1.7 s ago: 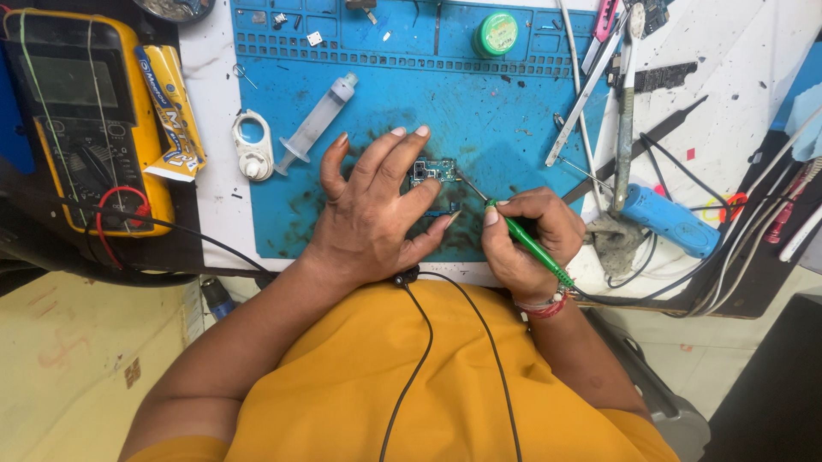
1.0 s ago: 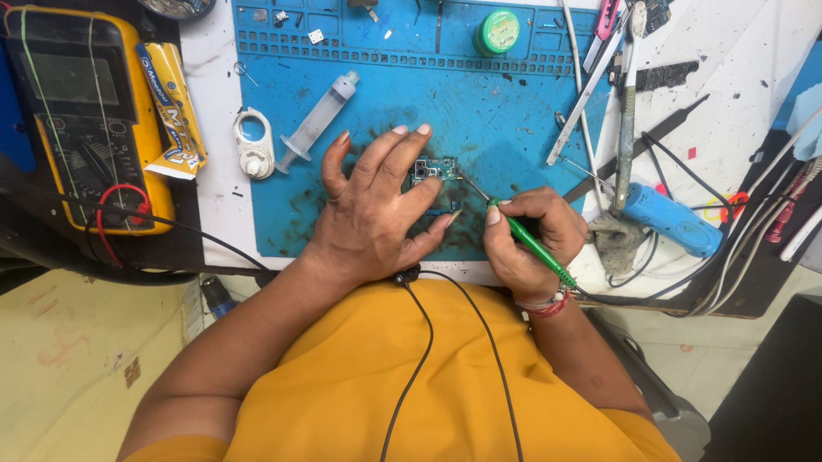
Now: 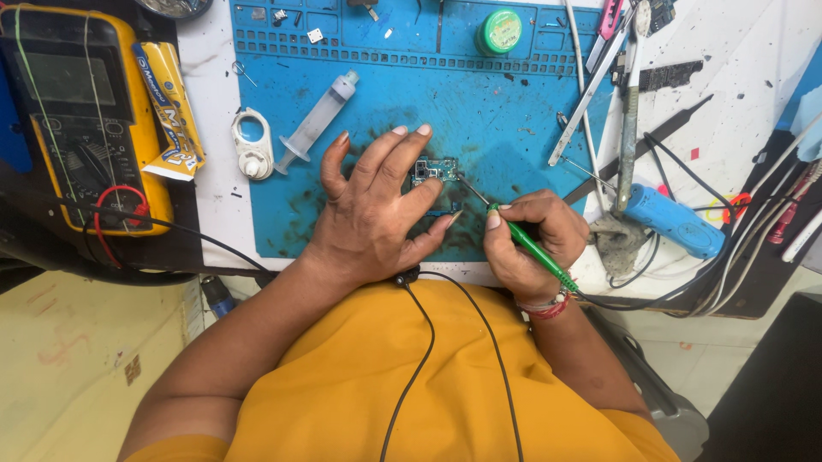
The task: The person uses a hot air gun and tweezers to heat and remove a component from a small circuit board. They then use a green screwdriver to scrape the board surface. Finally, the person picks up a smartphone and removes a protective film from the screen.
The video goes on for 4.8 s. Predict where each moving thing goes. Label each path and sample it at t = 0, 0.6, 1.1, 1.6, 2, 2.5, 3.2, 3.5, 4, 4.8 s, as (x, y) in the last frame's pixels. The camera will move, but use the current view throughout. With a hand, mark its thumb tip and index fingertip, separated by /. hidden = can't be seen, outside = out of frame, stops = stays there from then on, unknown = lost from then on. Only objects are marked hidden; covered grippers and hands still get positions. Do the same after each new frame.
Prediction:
green-handled soldering iron: (518, 234) (530, 224) (476, 211) (497, 211) (532, 204) (584, 206) (552, 222) (507, 228) (507, 237) (487, 240)
blue circuit board: (435, 171) (435, 170) (428, 187) (445, 181) (450, 181) (447, 181) (438, 196) (437, 198) (438, 194) (438, 185)
left hand: (450, 220)/(432, 189) (449, 219)/(431, 187) (404, 231)/(402, 194) (408, 212)/(407, 172) (465, 228)/(413, 145) (436, 219)/(443, 145) (423, 228)/(418, 168) (415, 223)/(392, 185) (417, 228)/(403, 197) (411, 223)/(399, 196)
right hand: (494, 211)/(511, 213) (512, 201)/(522, 191) (448, 223)/(460, 178) (438, 229)/(478, 191) (480, 204)/(524, 170) (535, 203)/(594, 172) (534, 209)/(543, 191) (490, 214)/(495, 202) (488, 221)/(493, 216) (468, 228)/(478, 222)

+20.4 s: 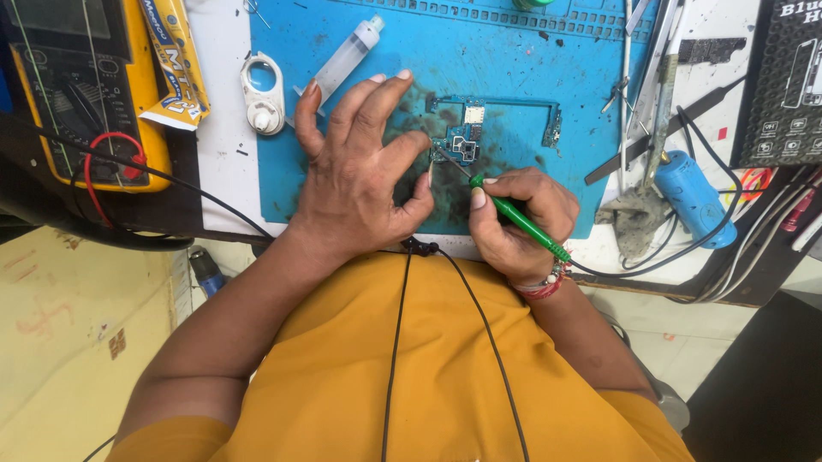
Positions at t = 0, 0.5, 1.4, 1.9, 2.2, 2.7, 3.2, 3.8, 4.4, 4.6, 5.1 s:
blue circuit board: (460, 141) (459, 142) (492, 172) (493, 167) (485, 160) (474, 151) (493, 88) (465, 81) stops
black Blue Horse box: (783, 83) (783, 83) (783, 83) (783, 83) (783, 83) (808, 70) (702, 61) (740, 134) stops
teal smartphone with pink sticker: hidden hidden hidden hidden hidden hidden outside (807, 67) outside (619, 178) (453, 207)
left hand: (428, 178)/(419, 153) (429, 176)/(417, 150) (435, 177)/(425, 143) (435, 175)/(425, 139) (434, 171)/(423, 135) (437, 159)/(424, 128) (430, 89)/(419, 66) (444, 124)/(440, 105) (467, 147)/(446, 119) (414, 205)/(457, 120) (389, 158)/(397, 130)

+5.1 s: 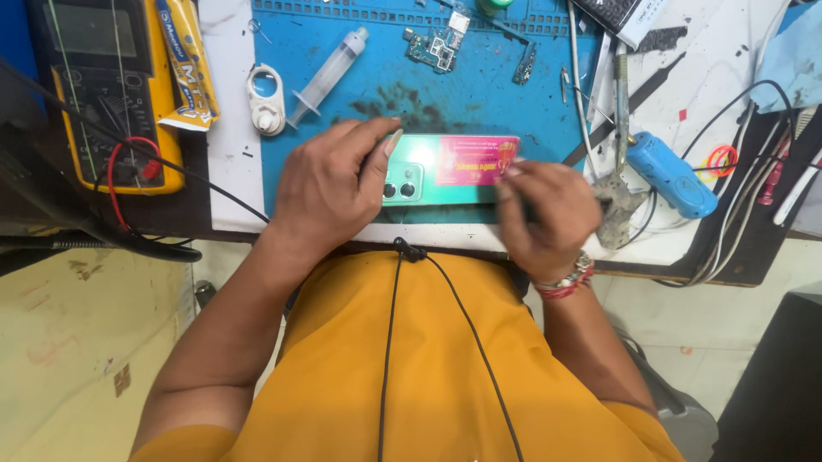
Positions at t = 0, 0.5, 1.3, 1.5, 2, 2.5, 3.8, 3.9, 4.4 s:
teal smartphone with pink sticker: (443, 169) (444, 168) (445, 172) (451, 174) (456, 182) (453, 199) (448, 224) (447, 224) (456, 215)
left hand: (388, 144)/(393, 121) (449, 217)/(435, 132) (447, 215)/(432, 166) (447, 214)/(429, 185) (447, 212)/(429, 201) (454, 223)/(441, 169) (437, 222)/(462, 201) (437, 222)/(462, 201) (432, 210)/(466, 187)
right hand: (506, 181)/(513, 171) (542, 170)/(549, 161) (511, 152)/(520, 148) (505, 172)/(519, 169) (515, 177)/(534, 171) (494, 209)/(525, 189) (495, 260)/(525, 253) (493, 260)/(522, 255) (493, 238)/(532, 234)

